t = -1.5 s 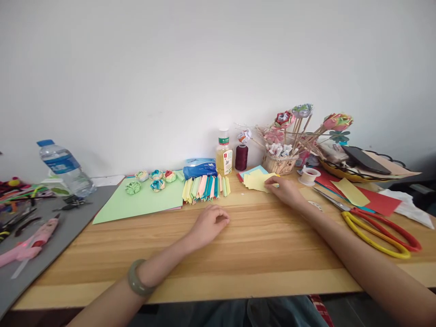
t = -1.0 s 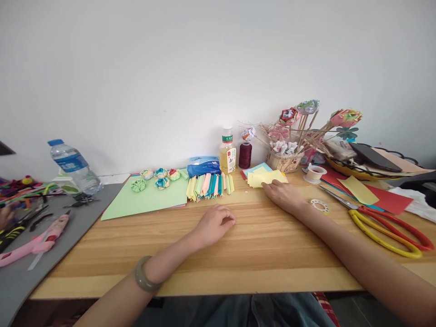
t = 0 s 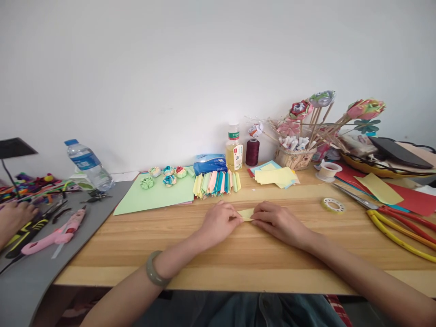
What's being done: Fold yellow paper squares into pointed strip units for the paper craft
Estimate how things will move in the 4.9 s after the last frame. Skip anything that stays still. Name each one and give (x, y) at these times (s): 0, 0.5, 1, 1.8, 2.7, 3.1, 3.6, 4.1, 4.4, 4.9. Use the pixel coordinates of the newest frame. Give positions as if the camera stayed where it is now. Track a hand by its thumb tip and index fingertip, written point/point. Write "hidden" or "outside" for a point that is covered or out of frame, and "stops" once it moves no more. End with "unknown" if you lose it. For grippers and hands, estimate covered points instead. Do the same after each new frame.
yellow paper slip: (248, 214) (251, 216) (252, 216) (255, 221) (255, 221) (253, 220) (252, 220) (252, 220) (253, 220) (248, 219)
left hand: (241, 219)/(244, 221) (241, 223)/(241, 224) (241, 224)/(242, 225) (240, 221)/(241, 224) (235, 223)/(239, 225) (234, 222)/(238, 224) (232, 223)/(237, 226) (234, 223)/(237, 226) (234, 226)/(252, 227) (236, 234)/(247, 226)
right hand: (255, 220)/(251, 224) (263, 223)/(263, 225) (266, 219)/(270, 225) (266, 220)/(273, 223) (270, 217)/(266, 212) (270, 214)/(266, 211) (269, 213)/(267, 209) (268, 214)/(268, 212) (268, 214)/(265, 215) (260, 255)/(246, 223)

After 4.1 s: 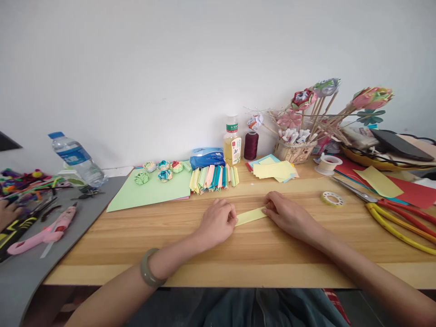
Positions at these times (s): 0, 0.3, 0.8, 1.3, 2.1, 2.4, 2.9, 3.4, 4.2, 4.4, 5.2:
yellow paper slip: (250, 215) (252, 215) (246, 214) (250, 216) (253, 217) (253, 217) (256, 222) (257, 203) (248, 210) (248, 210) (255, 202)
left hand: (232, 218)/(235, 221) (232, 221)/(251, 222) (234, 229)/(245, 221) (229, 230)/(239, 224) (231, 233)/(243, 226) (218, 230)/(241, 226) (204, 224)/(230, 227) (252, 213)/(257, 198) (240, 202)/(247, 190) (240, 204)/(246, 190) (243, 218)/(247, 225)
right hand: (266, 208)/(267, 207) (267, 208)/(264, 210) (258, 251)/(244, 218) (276, 245)/(261, 212) (273, 248)/(257, 207) (269, 269)/(252, 222) (282, 230)/(270, 215) (265, 205)/(269, 205) (254, 215)/(240, 199) (255, 211)/(246, 207) (256, 213)/(256, 219)

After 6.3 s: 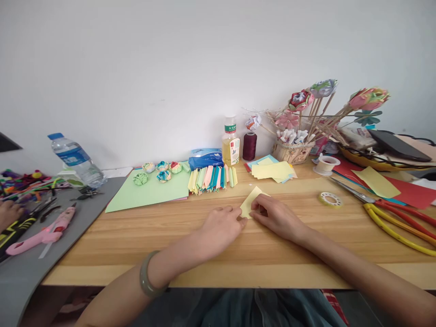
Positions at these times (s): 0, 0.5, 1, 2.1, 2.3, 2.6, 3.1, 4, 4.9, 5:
yellow paper slip: (251, 201) (247, 209) (260, 221) (258, 225) (258, 225) (258, 225) (259, 225) (257, 227) (246, 210) (248, 210)
left hand: (239, 225)/(244, 223) (233, 214)/(240, 211) (237, 218)/(244, 217) (234, 214)/(246, 214) (234, 213)/(246, 214) (230, 213)/(245, 214) (228, 213)/(248, 213) (230, 211)/(246, 214) (241, 234)/(245, 228) (241, 234)/(244, 228)
right hand: (253, 212)/(253, 213) (256, 228)/(247, 226) (253, 201)/(254, 203) (257, 209)/(248, 210) (256, 209)/(247, 210) (255, 209)/(247, 211) (255, 210)/(246, 211) (282, 225)/(266, 225) (257, 222)/(254, 228) (256, 222)/(254, 228)

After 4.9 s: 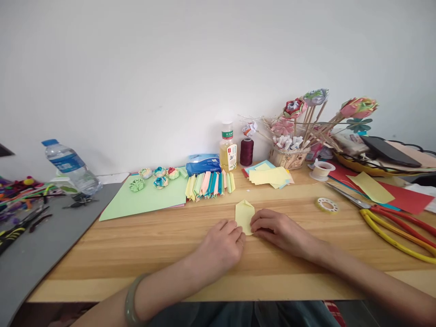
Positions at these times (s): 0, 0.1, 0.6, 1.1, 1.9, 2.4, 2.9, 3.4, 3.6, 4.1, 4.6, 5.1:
yellow paper slip: (245, 217) (246, 217) (243, 216) (243, 216) (250, 217) (246, 225) (254, 232) (253, 234) (252, 234) (253, 236) (254, 233) (247, 219)
left hand: (240, 243)/(243, 236) (239, 242)/(243, 236) (240, 240)/(239, 241) (239, 236)/(241, 240) (238, 229)/(239, 228) (236, 225)/(242, 224) (233, 224)/(243, 223) (235, 224)/(242, 222) (234, 225)/(245, 222) (231, 225)/(245, 223) (229, 225)/(243, 224) (238, 227)/(233, 225)
right hand: (255, 230)/(253, 236) (254, 230)/(252, 236) (251, 225)/(253, 231) (250, 223)/(252, 228) (262, 237)/(253, 240) (248, 243)/(241, 236) (249, 211)/(251, 215) (253, 220)/(249, 222) (253, 220)/(250, 222) (252, 219)/(247, 222) (267, 223)/(259, 228) (268, 225)/(262, 226)

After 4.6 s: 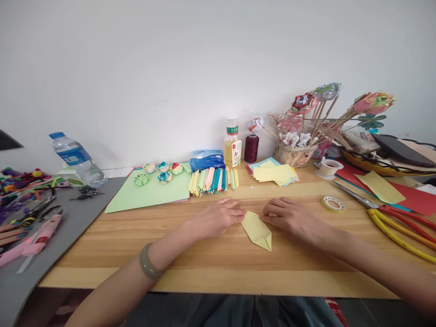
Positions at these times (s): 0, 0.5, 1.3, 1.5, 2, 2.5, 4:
yellow paper slip: (257, 230) (251, 216) (250, 212) stops
left hand: (232, 221)/(246, 220) (241, 223)/(237, 221) (240, 215)/(238, 220) (240, 218)/(237, 222) (242, 218)/(238, 223) (236, 213)/(239, 216) (239, 214)/(241, 216)
right hand: (271, 220)/(263, 224) (271, 222)/(265, 223) (266, 218)/(266, 222) (266, 221)/(269, 225) (269, 218)/(271, 224) (265, 210)/(266, 217) (261, 210)/(264, 216)

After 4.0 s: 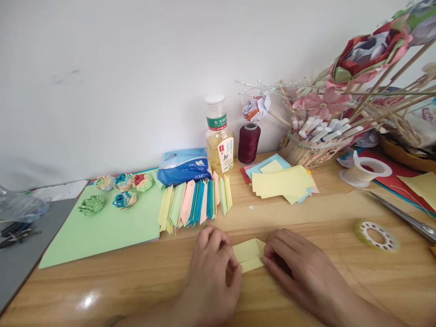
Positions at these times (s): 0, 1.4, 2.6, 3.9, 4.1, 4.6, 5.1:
yellow paper slip: (249, 255) (248, 265) (245, 287) (240, 276) (238, 275) stops
left hand: (233, 264)/(235, 272) (222, 271)/(237, 276) (228, 294)/(228, 293) (223, 281)/(225, 292) (221, 276)/(222, 286) (218, 270)/(220, 284) (217, 268)/(218, 281)
right hand: (265, 254)/(270, 263) (296, 302)/(268, 284) (275, 285)/(263, 277) (264, 280)/(266, 287) (264, 277)/(265, 289) (262, 272)/(264, 282) (259, 273)/(263, 280)

